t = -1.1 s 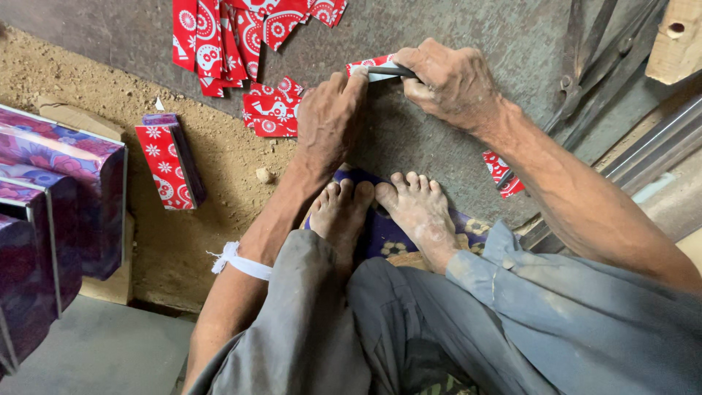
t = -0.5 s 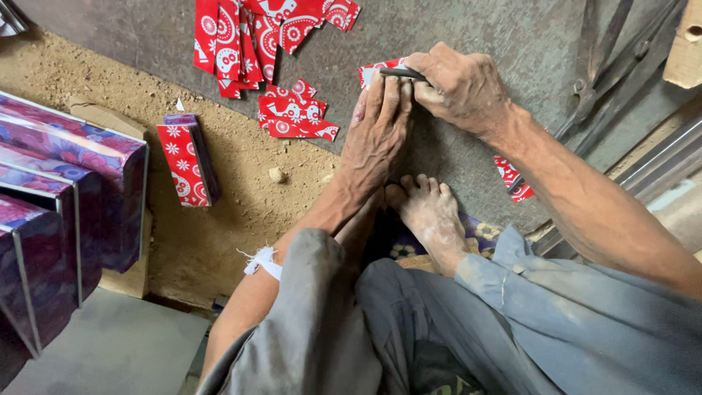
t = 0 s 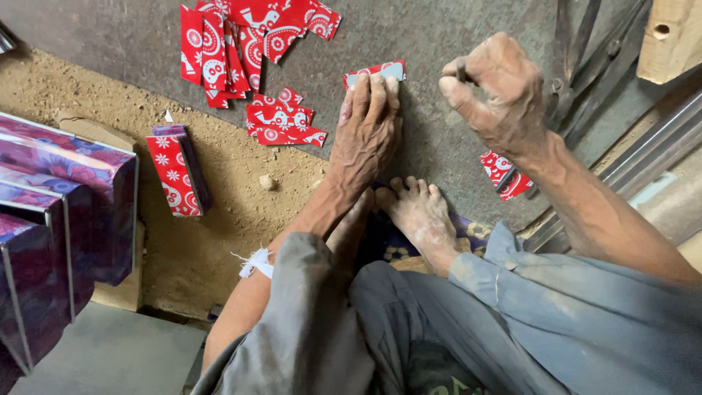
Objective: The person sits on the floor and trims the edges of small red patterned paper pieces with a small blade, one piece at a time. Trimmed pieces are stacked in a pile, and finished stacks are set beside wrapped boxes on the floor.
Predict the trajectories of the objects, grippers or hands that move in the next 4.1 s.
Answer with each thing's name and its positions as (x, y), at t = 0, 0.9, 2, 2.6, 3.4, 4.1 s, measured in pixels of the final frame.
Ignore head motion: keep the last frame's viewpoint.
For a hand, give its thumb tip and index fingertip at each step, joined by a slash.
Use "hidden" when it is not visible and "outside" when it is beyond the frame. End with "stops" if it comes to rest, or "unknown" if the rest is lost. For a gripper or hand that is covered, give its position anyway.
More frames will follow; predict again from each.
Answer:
dark metal scribing blade: (465, 77) (442, 43) (463, 88) (472, 86) (343, 71) (367, 46)
small grey metal template strip: (376, 75) (375, 79) (372, 81) (373, 76) (362, 82) (352, 87)
red patterned piece: (374, 70) (369, 76) (370, 76) (371, 72) (358, 81) (347, 88)
left hand: (393, 121)/(388, 81) (394, 118)/(388, 82) (394, 124)/(386, 83) (391, 118)/(386, 80) (398, 137)/(397, 111) (395, 131)/(391, 102)
right hand: (451, 82)/(460, 77) (401, 54)/(401, 55) (431, 69)/(425, 70) (423, 80)/(424, 72) (350, 90)/(348, 83) (362, 77)/(362, 69)

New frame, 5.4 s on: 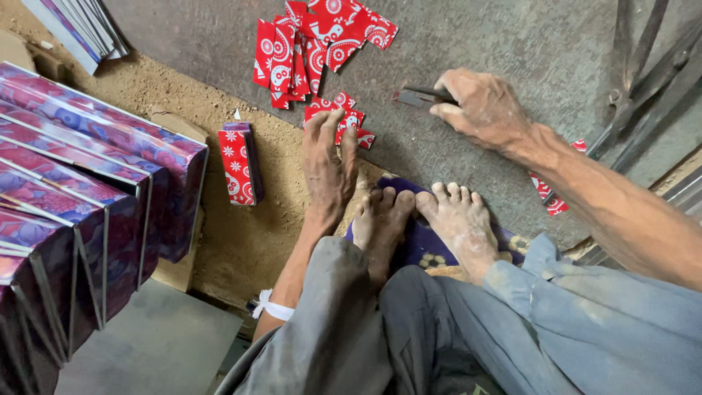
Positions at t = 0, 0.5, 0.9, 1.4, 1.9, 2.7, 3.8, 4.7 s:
dark metal scribing blade: (428, 92) (425, 120) (416, 112) (431, 101) (431, 108) (421, 85) (431, 68) (434, 74)
small grey metal template strip: (417, 100) (407, 136) (400, 117) (418, 105) (413, 116) (406, 104) (414, 83) (418, 84)
red patterned piece: (410, 99) (403, 136) (374, 143) hidden hidden hidden hidden hidden
red patterned piece: hidden hidden hidden hidden (260, 48) (403, 93) (416, 75) (418, 77)
left hand: (354, 130)/(341, 109) (391, 130)/(399, 136) (360, 130)/(368, 140) (275, 75)/(259, 67) (261, 58)/(247, 70) (380, 99)/(385, 90) (397, 97)/(396, 78) (402, 100)/(403, 81)
right hand: (435, 112)/(441, 91) (419, 147)/(412, 119) (409, 138)/(411, 126) (429, 124)/(428, 109) (431, 128)/(425, 113) (431, 106)/(422, 87) (433, 90)/(440, 68) (439, 92)/(439, 71)

